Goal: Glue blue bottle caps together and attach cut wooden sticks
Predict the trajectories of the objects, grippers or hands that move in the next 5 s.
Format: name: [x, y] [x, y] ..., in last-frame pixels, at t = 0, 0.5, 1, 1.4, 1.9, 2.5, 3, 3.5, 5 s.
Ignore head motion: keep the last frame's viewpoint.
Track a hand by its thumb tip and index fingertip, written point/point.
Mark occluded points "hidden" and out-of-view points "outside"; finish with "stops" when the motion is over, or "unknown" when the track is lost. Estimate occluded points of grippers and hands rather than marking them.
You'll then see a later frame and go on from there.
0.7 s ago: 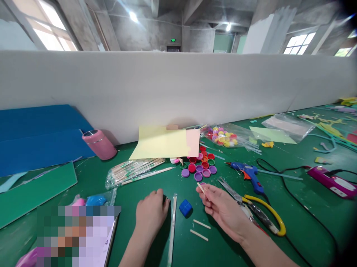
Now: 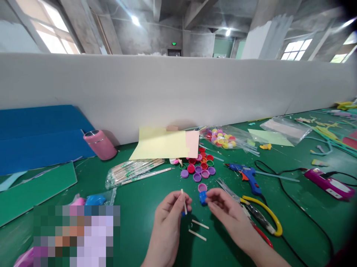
scissors with red and yellow handles: [249, 209] [243, 210] [243, 208] [222, 210] [218, 217] [215, 218] [225, 207] [256, 185] [183, 211]
short wooden stick: [184, 202] [183, 202] [185, 195] [187, 198] [185, 196] [207, 216] [157, 200] [183, 212] [185, 196]
left hand: [185, 195]/[190, 200] [184, 193]/[188, 196] [186, 193]/[189, 198] [186, 198]/[191, 204] [184, 196]/[189, 201] [208, 217]/[218, 220] [159, 202]/[164, 205] [182, 216]/[188, 219] [187, 199]/[192, 199]
right hand: [211, 203]/[209, 198] [257, 227]/[250, 205] [251, 224]/[244, 203] [223, 238]/[216, 201] [226, 251]/[215, 200] [217, 251]/[208, 208] [217, 225]/[216, 201] [235, 191]/[237, 184] [199, 203]/[193, 206]

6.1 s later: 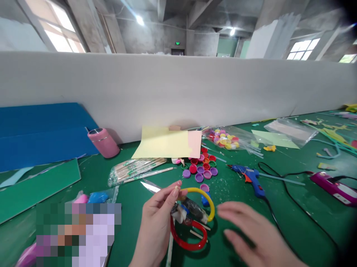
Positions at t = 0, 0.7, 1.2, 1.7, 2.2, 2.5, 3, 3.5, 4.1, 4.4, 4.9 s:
scissors with red and yellow handles: [183, 210] [215, 198] [220, 217] [221, 217] [221, 219] [219, 221] [219, 224] [218, 225] [222, 225] [220, 226] [219, 222]
short wooden stick: [177, 189] [181, 194] [185, 197] [185, 198] [185, 198] [185, 198] [187, 197] [192, 201] [188, 198] [189, 199] [186, 196]
left hand: [178, 189]/[180, 185] [182, 193]/[186, 198] [184, 197]/[190, 200] [185, 198]/[192, 202] [189, 199]/[196, 202] [189, 200]/[197, 203] [190, 200]/[197, 206] [192, 201]/[197, 212] [190, 199]/[195, 210] [190, 200]/[194, 213] [186, 198]/[191, 207]
right hand: [230, 231]/[217, 213] [212, 212]/[210, 190] [224, 244]/[218, 212] [226, 245]/[219, 216] [221, 237]/[221, 219] [217, 233]/[221, 224] [216, 236]/[220, 228] [214, 236]/[216, 226] [218, 243]/[220, 228] [214, 240]/[219, 228] [218, 240]/[222, 225]

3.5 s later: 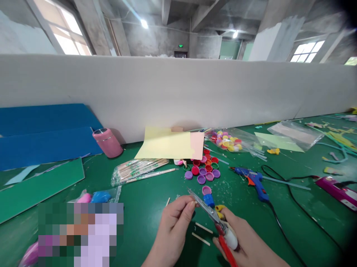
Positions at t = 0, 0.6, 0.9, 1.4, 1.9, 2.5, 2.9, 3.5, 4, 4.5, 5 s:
scissors with red and yellow handles: [223, 227] [226, 227] [224, 228] [223, 223] [225, 224] [226, 212] [225, 215] [229, 219] [235, 217] [234, 219] [235, 222]
short wooden stick: [195, 202] [192, 199] [192, 200] [189, 197] [189, 199] [186, 197] [177, 194] [185, 204] [186, 203] [192, 222] [196, 224]
left hand: [195, 202]/[200, 214] [193, 200]/[198, 212] [193, 201]/[197, 214] [189, 199]/[194, 208] [192, 200]/[195, 208] [182, 193]/[187, 202] [191, 197]/[187, 195] [192, 203]/[183, 218] [191, 202]/[191, 218] [189, 219]/[195, 230] [190, 219]/[197, 229]
right hand: [217, 238]/[219, 228] [221, 246]/[223, 230] [217, 243]/[222, 231] [221, 243]/[225, 228] [221, 246]/[225, 229] [220, 220]/[225, 214] [224, 223]/[226, 212] [232, 221]/[227, 212] [239, 220]/[235, 214] [239, 223]/[235, 215] [241, 227]/[237, 220]

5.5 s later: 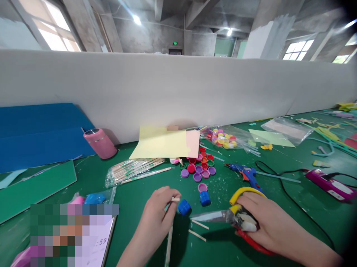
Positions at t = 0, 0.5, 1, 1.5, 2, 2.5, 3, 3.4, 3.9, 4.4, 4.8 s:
scissors with red and yellow handles: [237, 217] [243, 211] [244, 211] [247, 212] stops
short wooden stick: [175, 200] [168, 195] [178, 205] [198, 216] [171, 192] [163, 189] [157, 185] [173, 190] [187, 199] stops
short wooden stick: [200, 224] [200, 224] [200, 224] [200, 224] [200, 224] [200, 224] [197, 223] [197, 208] [190, 203] stops
left hand: [176, 198]/[181, 204] [173, 193]/[174, 201] [182, 203]/[177, 215] [204, 214]/[199, 234] [172, 185]/[181, 189] [166, 183]/[170, 180] [161, 182]/[166, 184] [176, 190]/[183, 194] [189, 199]/[198, 222] [192, 201]/[200, 216] [193, 202]/[199, 219]
right hand: [243, 224]/[238, 218] [244, 219]/[240, 206] [250, 220]/[250, 204] [231, 214]/[225, 199] [201, 210]/[195, 199] [207, 214]/[202, 214] [205, 227]/[200, 229] [196, 203]/[197, 208] [190, 196]/[191, 201] stops

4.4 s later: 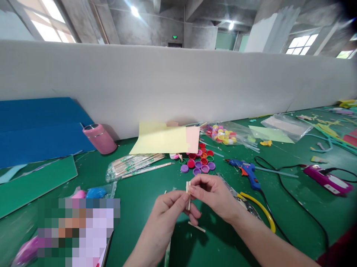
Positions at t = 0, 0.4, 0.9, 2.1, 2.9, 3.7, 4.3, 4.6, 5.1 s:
short wooden stick: [197, 227] [197, 227] [197, 227] [201, 192] [190, 194] stops
left hand: [192, 193]/[199, 208] [192, 195]/[198, 211] [190, 194]/[197, 211] [187, 190]/[191, 196] [191, 191]/[196, 206] [192, 194]/[196, 206] [193, 193]/[195, 206] stops
right hand: [189, 188]/[191, 194] [189, 189]/[191, 194] [187, 189]/[190, 194] [199, 189]/[202, 195] [189, 191]/[189, 196] [191, 190]/[190, 199] [191, 191]/[190, 198] [192, 191]/[191, 198] [184, 187]/[189, 194]

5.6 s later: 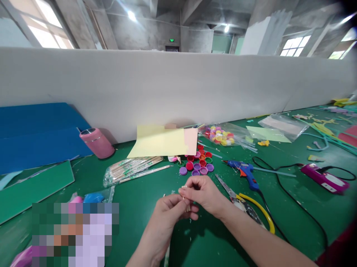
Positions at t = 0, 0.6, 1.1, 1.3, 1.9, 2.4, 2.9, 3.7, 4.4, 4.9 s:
short wooden stick: [184, 198] [186, 196] [189, 203] [189, 203] [189, 203] [189, 203] [191, 205] [183, 196] [176, 192] [182, 195]
short wooden stick: [186, 199] [188, 196] [191, 202] [192, 203] [192, 202] [192, 202] [194, 204] [185, 195] [177, 192] [184, 195]
short wooden stick: [189, 199] [190, 195] [194, 202] [194, 202] [195, 202] [195, 202] [196, 203] [188, 193] [180, 191] [185, 193]
left hand: [192, 196]/[198, 204] [196, 204]/[202, 210] [199, 210]/[205, 216] [199, 210]/[206, 220] [199, 211]/[205, 222] [199, 211]/[206, 217] [200, 212]/[204, 223] [195, 203]/[199, 207] [182, 191]/[186, 186] [188, 194]/[190, 187]
right hand: [180, 190]/[188, 196] [186, 205]/[183, 203] [191, 209]/[184, 208] [191, 210]/[184, 209] [191, 209]/[186, 207] [191, 210]/[186, 208] [192, 210]/[186, 204] [188, 199]/[183, 194] [181, 202]/[183, 210] [187, 201]/[188, 208]

